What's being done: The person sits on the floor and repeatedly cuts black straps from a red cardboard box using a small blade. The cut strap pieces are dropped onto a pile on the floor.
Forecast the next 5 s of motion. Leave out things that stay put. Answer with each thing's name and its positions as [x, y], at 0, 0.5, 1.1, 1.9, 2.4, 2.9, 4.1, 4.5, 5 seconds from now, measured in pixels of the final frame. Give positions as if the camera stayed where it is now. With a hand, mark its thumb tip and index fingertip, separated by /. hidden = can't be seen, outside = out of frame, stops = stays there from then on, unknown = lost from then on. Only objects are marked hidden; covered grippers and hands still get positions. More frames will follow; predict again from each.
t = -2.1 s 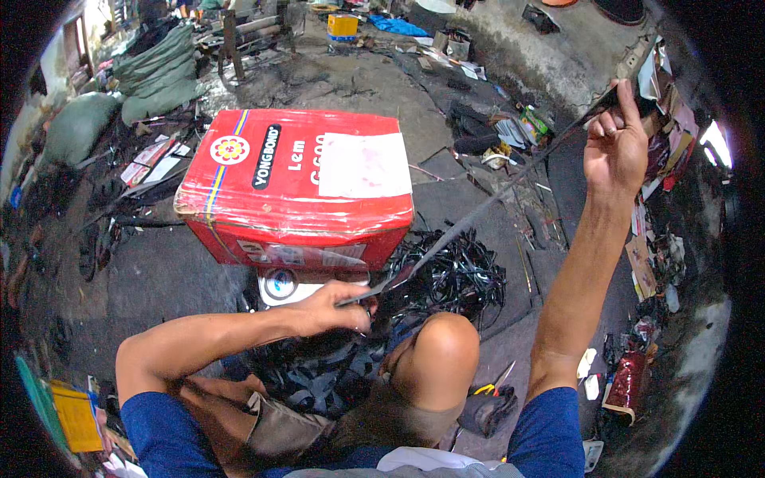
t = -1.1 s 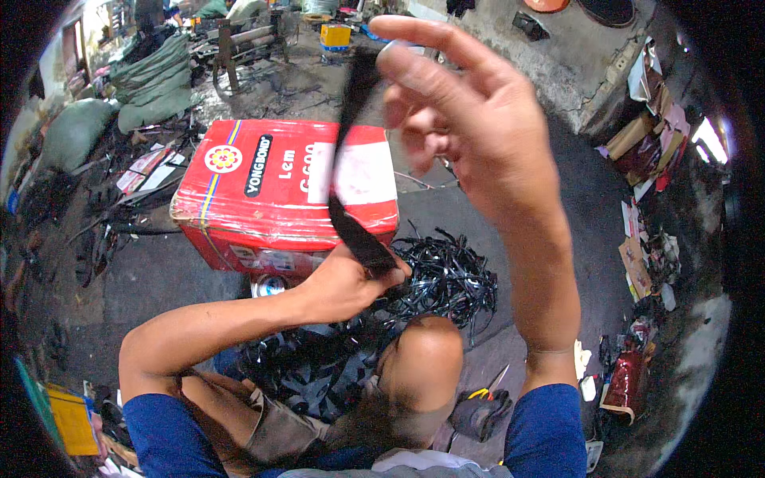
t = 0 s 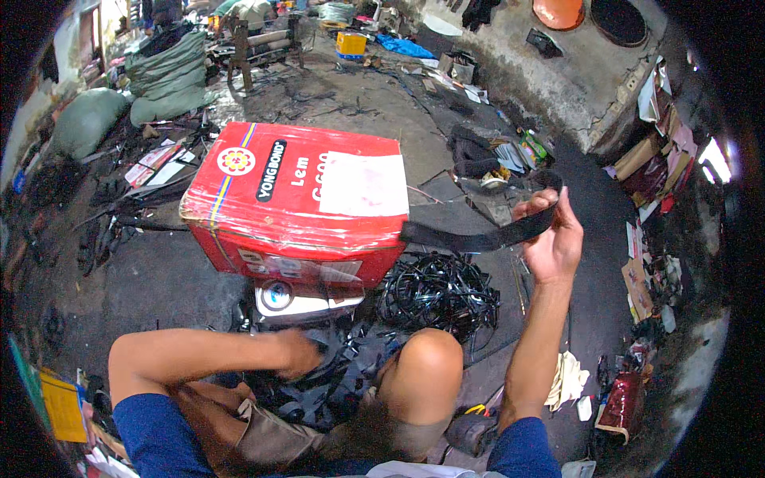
black rubber strap: [480, 241] [404, 220] [299, 193] [271, 193] [267, 191] [276, 197] [278, 198] [281, 197] [287, 199]
left hand: [298, 374]/[303, 363] [405, 309]/[410, 229] [186, 199]/[181, 201] [148, 213]/[146, 225] [361, 184]/[360, 152] [369, 193]/[368, 180] [367, 189]/[363, 187] [382, 183]/[378, 182] [391, 184]/[388, 182]
right hand: [562, 190]/[550, 198] [394, 286]/[396, 273] [416, 194]/[419, 198] [401, 185]/[402, 189] [371, 180]/[378, 161] [388, 192]/[388, 181] [384, 185]/[390, 179] [392, 174]/[396, 187] [415, 152]/[402, 176]

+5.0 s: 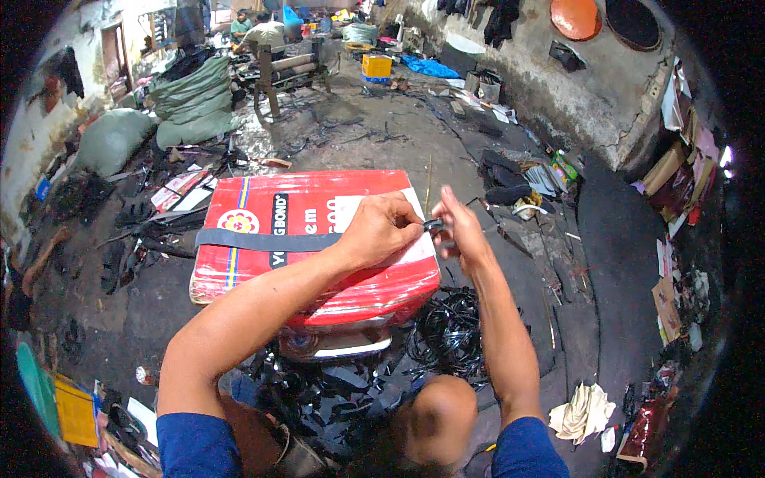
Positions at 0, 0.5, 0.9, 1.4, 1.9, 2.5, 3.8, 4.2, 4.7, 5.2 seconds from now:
black rubber strap: [308, 243] [293, 243] [409, 229] [407, 273] [435, 264] [455, 267] hidden hidden hidden hidden
black rubber strap: hidden hidden hidden hidden hidden hidden [427, 334] [297, 242] [336, 236] [291, 234]
left hand: [417, 227]/[414, 225] [409, 231]/[406, 228] [409, 230]/[409, 225] [402, 229]/[406, 228] [399, 233]/[417, 225] [403, 238]/[427, 228] [423, 366]/[412, 373] [189, 276]/[192, 264] [319, 210]/[318, 177] [391, 235]/[389, 224]
right hand: [443, 190]/[430, 216] [411, 232]/[409, 244] [406, 289]/[406, 296] [409, 322]/[410, 323] [476, 307]/[479, 310] [502, 305]/[506, 309] [446, 354]/[452, 340] [425, 235]/[432, 239] [396, 229]/[398, 209] [409, 238]/[410, 227]

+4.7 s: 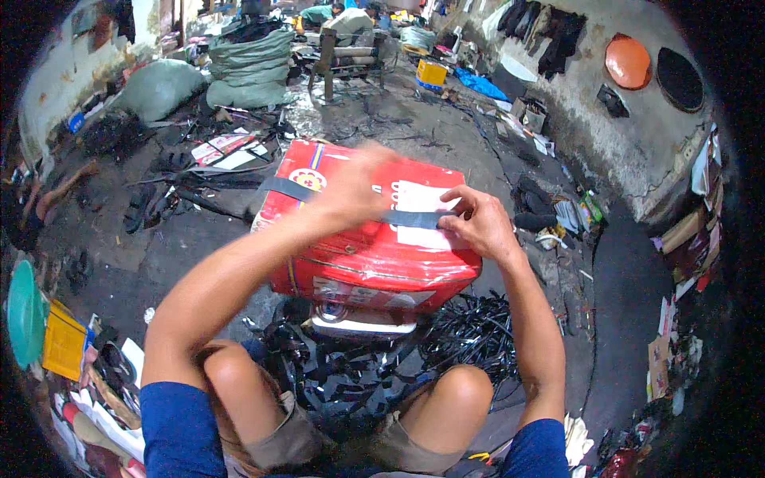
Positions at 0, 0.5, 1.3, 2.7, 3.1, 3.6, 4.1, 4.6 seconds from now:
black rubber strap: [392, 217] [353, 206] [357, 205] [365, 215] [442, 266] [447, 274] hidden hidden
left hand: [385, 190]/[390, 161] [442, 228]/[442, 218] [442, 223]/[438, 221] [460, 225]/[457, 224] [462, 228]/[464, 224] [458, 233]/[471, 228] [460, 245]/[475, 219] [460, 267]/[477, 255]
right hand: [448, 223]/[452, 206] [459, 232]/[460, 224] [455, 223]/[461, 216] [441, 266]/[440, 274] [418, 328]/[419, 329] [464, 329]/[467, 330] [434, 349]/[431, 340] [407, 375]/[408, 372]

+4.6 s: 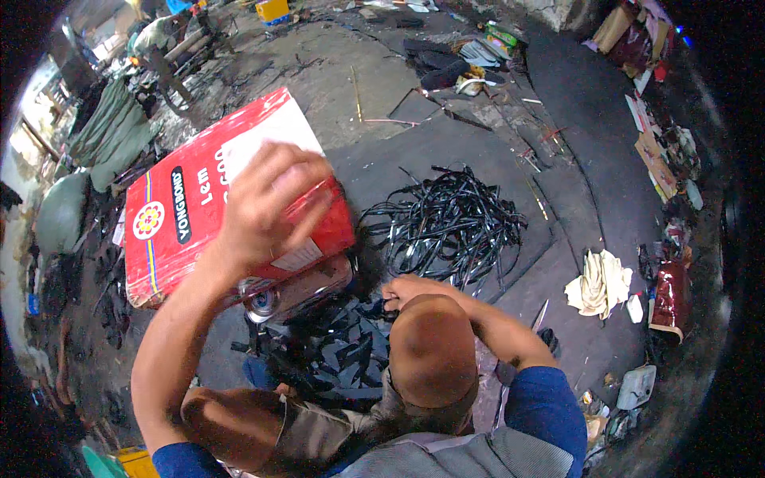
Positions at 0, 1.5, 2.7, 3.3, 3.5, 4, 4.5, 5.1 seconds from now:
black rubber strap: hidden [211, 221] [205, 206] [208, 202] [210, 203] [215, 197] stops
left hand: [320, 192]/[325, 167] [162, 300]/[169, 282] [296, 155]/[289, 145] [299, 155]/[294, 147] [298, 154]/[294, 150] [299, 142]/[298, 140] [319, 137]/[316, 137] [310, 141]/[309, 140]
right hand: [389, 306]/[390, 302] [312, 143]/[337, 143] [311, 145]/[313, 135] [317, 137]/[315, 130] [318, 138]/[321, 129] [320, 125]/[333, 133] [345, 112]/[344, 135] [338, 145]/[345, 156]

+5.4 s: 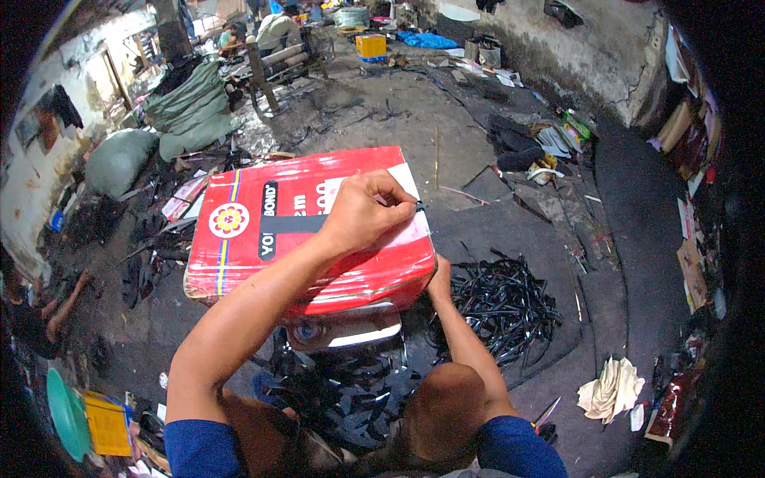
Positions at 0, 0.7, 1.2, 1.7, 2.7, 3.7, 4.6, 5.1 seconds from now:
black rubber strap: [311, 223] [420, 246] [446, 266] hidden hidden hidden hidden hidden
black rubber strap: hidden hidden hidden hidden [413, 330] [266, 241] [284, 235] [287, 234]
left hand: [406, 208]/[404, 206] [403, 207]/[404, 205] [394, 213]/[402, 206] [403, 217]/[411, 202] [431, 384]/[437, 357] [357, 225]/[351, 184] [388, 222]/[386, 210] [391, 218]/[390, 211]
right hand: [418, 254]/[419, 261] [431, 299]/[432, 306] [452, 305]/[455, 308] [480, 308]/[484, 304] [438, 301]/[432, 285] [388, 221]/[388, 205] [406, 220]/[405, 209] [409, 213]/[408, 202]

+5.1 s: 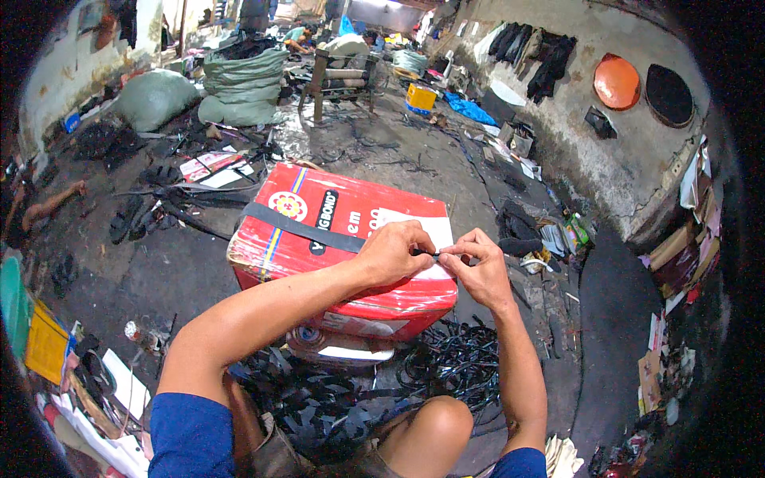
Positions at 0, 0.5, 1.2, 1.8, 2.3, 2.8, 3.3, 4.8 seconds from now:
black rubber strap: [335, 240] [335, 237] [342, 242] [337, 239] [422, 297] [430, 314] hidden hidden
left hand: [429, 260]/[429, 254] [429, 253]/[423, 250] [449, 254]/[449, 252] [438, 255]/[436, 253] [441, 254]/[442, 251] [440, 258]/[447, 254] [450, 284]/[461, 248] [297, 270]/[290, 274]
right hand: [444, 261]/[446, 252] [441, 251]/[452, 250] [477, 235]/[459, 260] [429, 275]/[424, 284] [415, 339]/[411, 346] [433, 353]/[434, 356] [501, 354]/[506, 355] [492, 286]/[496, 294]

